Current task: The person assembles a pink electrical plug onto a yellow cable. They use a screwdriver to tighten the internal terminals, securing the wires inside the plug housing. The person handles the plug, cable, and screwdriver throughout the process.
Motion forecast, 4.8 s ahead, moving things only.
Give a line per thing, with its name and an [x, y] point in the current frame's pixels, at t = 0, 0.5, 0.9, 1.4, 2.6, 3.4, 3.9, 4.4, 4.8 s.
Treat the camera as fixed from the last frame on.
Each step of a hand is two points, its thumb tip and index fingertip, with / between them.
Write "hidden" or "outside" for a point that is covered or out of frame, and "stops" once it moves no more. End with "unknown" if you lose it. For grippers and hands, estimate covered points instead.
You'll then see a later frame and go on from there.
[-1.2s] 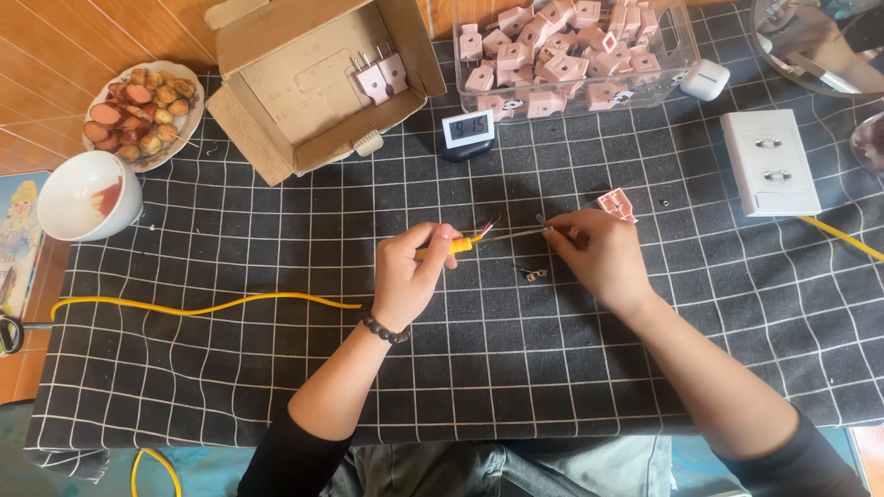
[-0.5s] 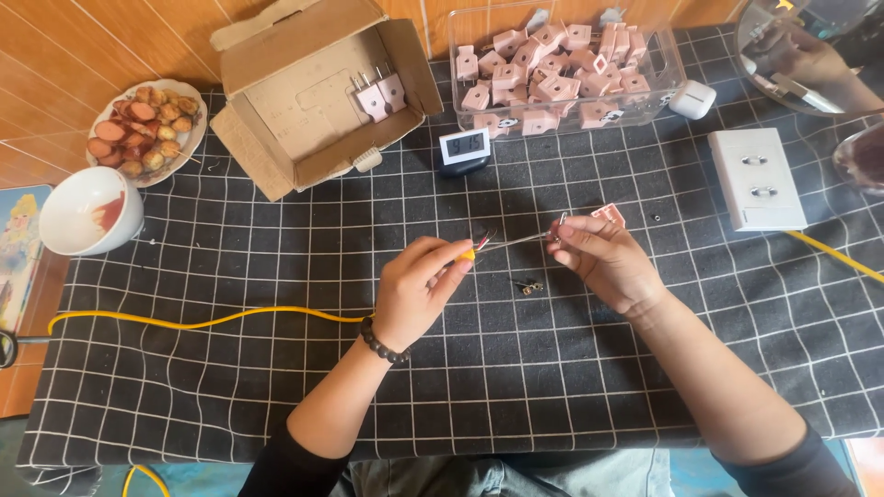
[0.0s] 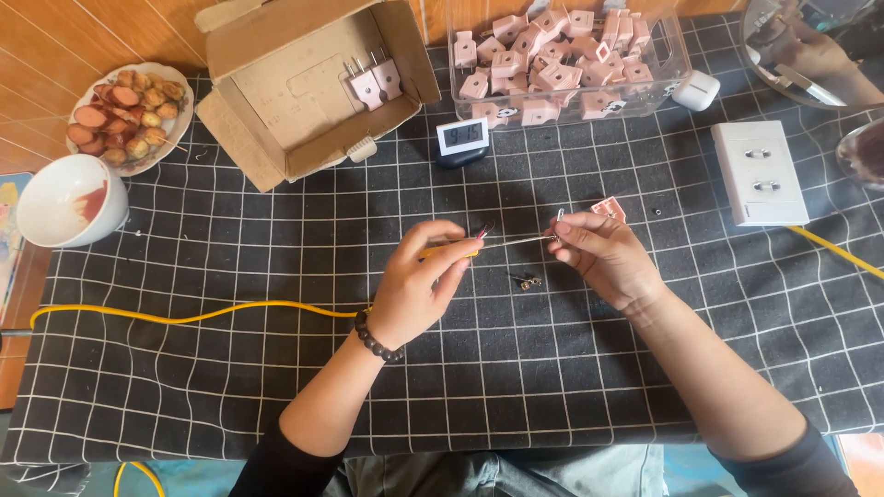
yellow-handled screwdriver: [475, 248] [473, 249] [470, 250] [466, 257] [469, 257] [460, 248] [455, 244] [455, 245] [460, 250]
metal plug pin terminal: [557, 224] [554, 224] [552, 226] [548, 231] [551, 229] [544, 232] [520, 260] [524, 252] [526, 244]
left hand: [463, 255]/[479, 242] [459, 249]/[470, 231] [457, 248]/[467, 233] [450, 244]/[460, 247] [456, 245]/[465, 246] [446, 238]/[454, 240] [439, 235]/[447, 236] [441, 237]/[449, 236] [460, 255]/[457, 240]
right hand: [562, 228]/[556, 221] [555, 229]/[556, 223] [552, 232]/[553, 225] [546, 236]/[548, 228] [548, 234]/[552, 226] [542, 241]/[551, 230] [521, 260]/[518, 255] [525, 245]/[525, 240] [616, 201]/[614, 189]

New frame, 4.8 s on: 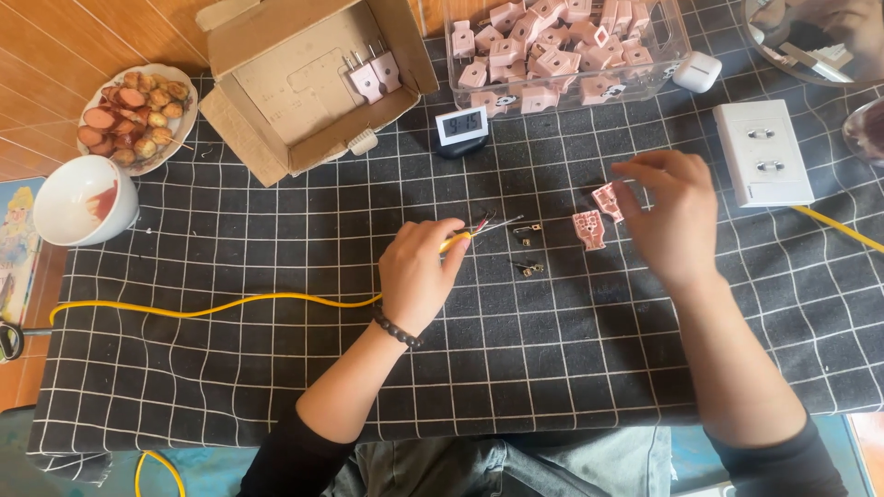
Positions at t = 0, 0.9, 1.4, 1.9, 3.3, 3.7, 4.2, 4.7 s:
yellow-handled screwdriver: [463, 236] [470, 235] [472, 265] [485, 285] [477, 254] [477, 260] [486, 266] [488, 263]
metal plug pin terminal: [530, 269] [518, 265] [504, 261] [507, 253] [498, 254] [506, 264] stops
left hand: [463, 241]/[459, 227] [470, 244]/[471, 227] [495, 265]/[497, 254] [506, 278]/[509, 262] [497, 259]/[494, 246] [498, 263]/[500, 253] [502, 268]/[500, 258] [503, 269]/[502, 258]
right hand: [617, 184]/[616, 172] [526, 274]/[523, 264] [514, 275]/[509, 258] [515, 265]/[502, 249] [514, 254]/[508, 242] [513, 265]/[511, 237] stops

